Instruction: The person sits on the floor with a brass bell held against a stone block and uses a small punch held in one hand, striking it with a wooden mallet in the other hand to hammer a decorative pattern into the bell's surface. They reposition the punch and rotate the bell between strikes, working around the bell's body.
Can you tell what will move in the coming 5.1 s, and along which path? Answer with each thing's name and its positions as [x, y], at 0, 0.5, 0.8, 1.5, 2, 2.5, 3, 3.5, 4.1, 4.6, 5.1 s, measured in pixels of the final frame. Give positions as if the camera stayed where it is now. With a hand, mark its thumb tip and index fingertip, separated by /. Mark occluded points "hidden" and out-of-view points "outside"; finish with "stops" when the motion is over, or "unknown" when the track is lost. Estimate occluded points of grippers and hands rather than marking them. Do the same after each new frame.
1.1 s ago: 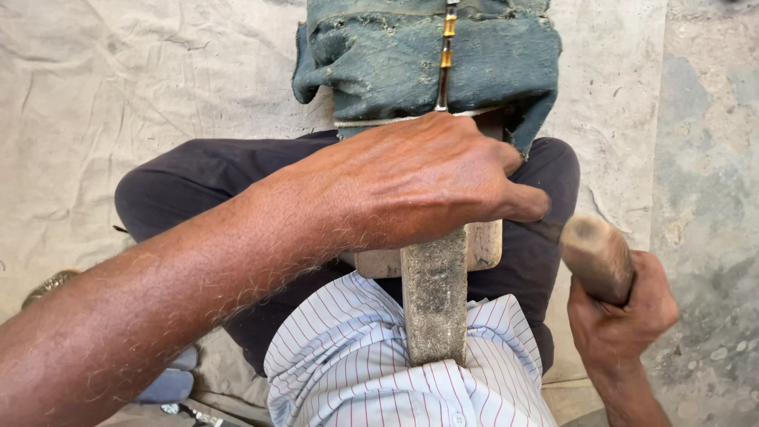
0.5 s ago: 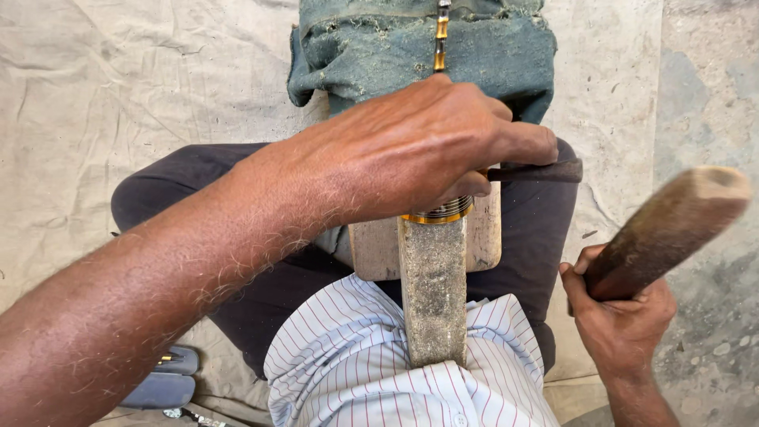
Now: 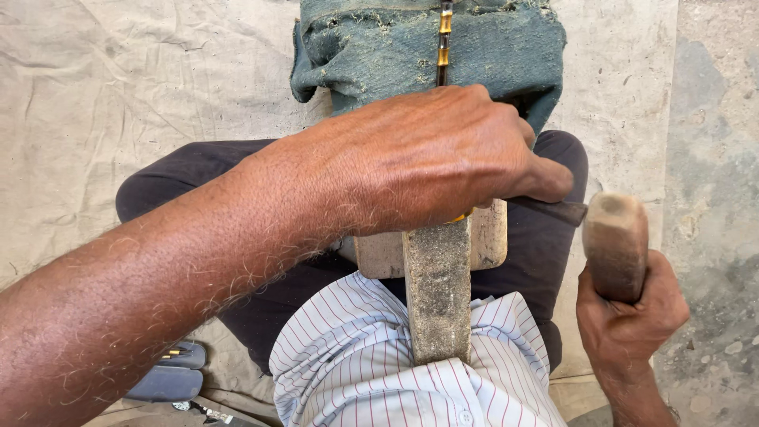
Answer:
wooden mallet: [615, 249] [682, 251] [744, 250] [559, 41] [519, 12] [439, 1] [751, 17] [652, 199] [645, 218] [624, 161] [715, 22]
small steel punch: [540, 206] [516, 197] [506, 171] [433, 135] [422, 137] [393, 146] [434, 111] [542, 148] [547, 171] [525, 142] [465, 101]
left hand: [502, 181]/[546, 179] [482, 185]/[528, 181] [465, 185]/[522, 151] [443, 169]/[426, 110] [439, 170]/[412, 125] [427, 168]/[394, 149] [457, 141]/[439, 95] [512, 138]/[565, 119] [529, 149]/[551, 154] [495, 160]/[543, 119] [469, 146]/[465, 77]
right hand: [587, 262]/[614, 258] [611, 261]/[637, 256] [663, 239]/[686, 238] [679, 79]/[687, 61] [748, 19]/[719, 14] [727, 42]/[698, 25] [727, 68]/[692, 51] [566, 242]/[590, 232] [576, 232]/[601, 229] [624, 206]/[652, 193] [667, 101]/[679, 60]

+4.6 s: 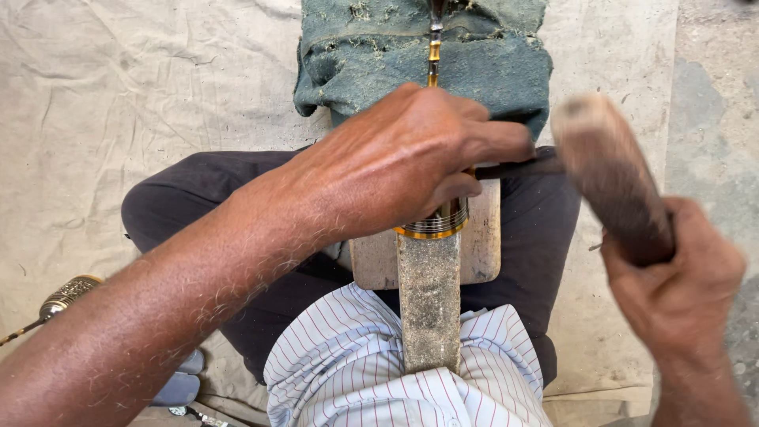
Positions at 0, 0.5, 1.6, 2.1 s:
wooden mallet: [614, 184] [699, 55] [615, 14] [560, 52]
small steel punch: [510, 170] [453, 130] [404, 137] [461, 123]
left hand: [482, 185]/[526, 149] [458, 171]/[452, 109] [439, 157]/[407, 146] [463, 161]/[451, 112]
right hand: [615, 227]/[641, 215] [655, 128]/[665, 90] [661, 87]/[658, 49] [662, 73]/[655, 24]

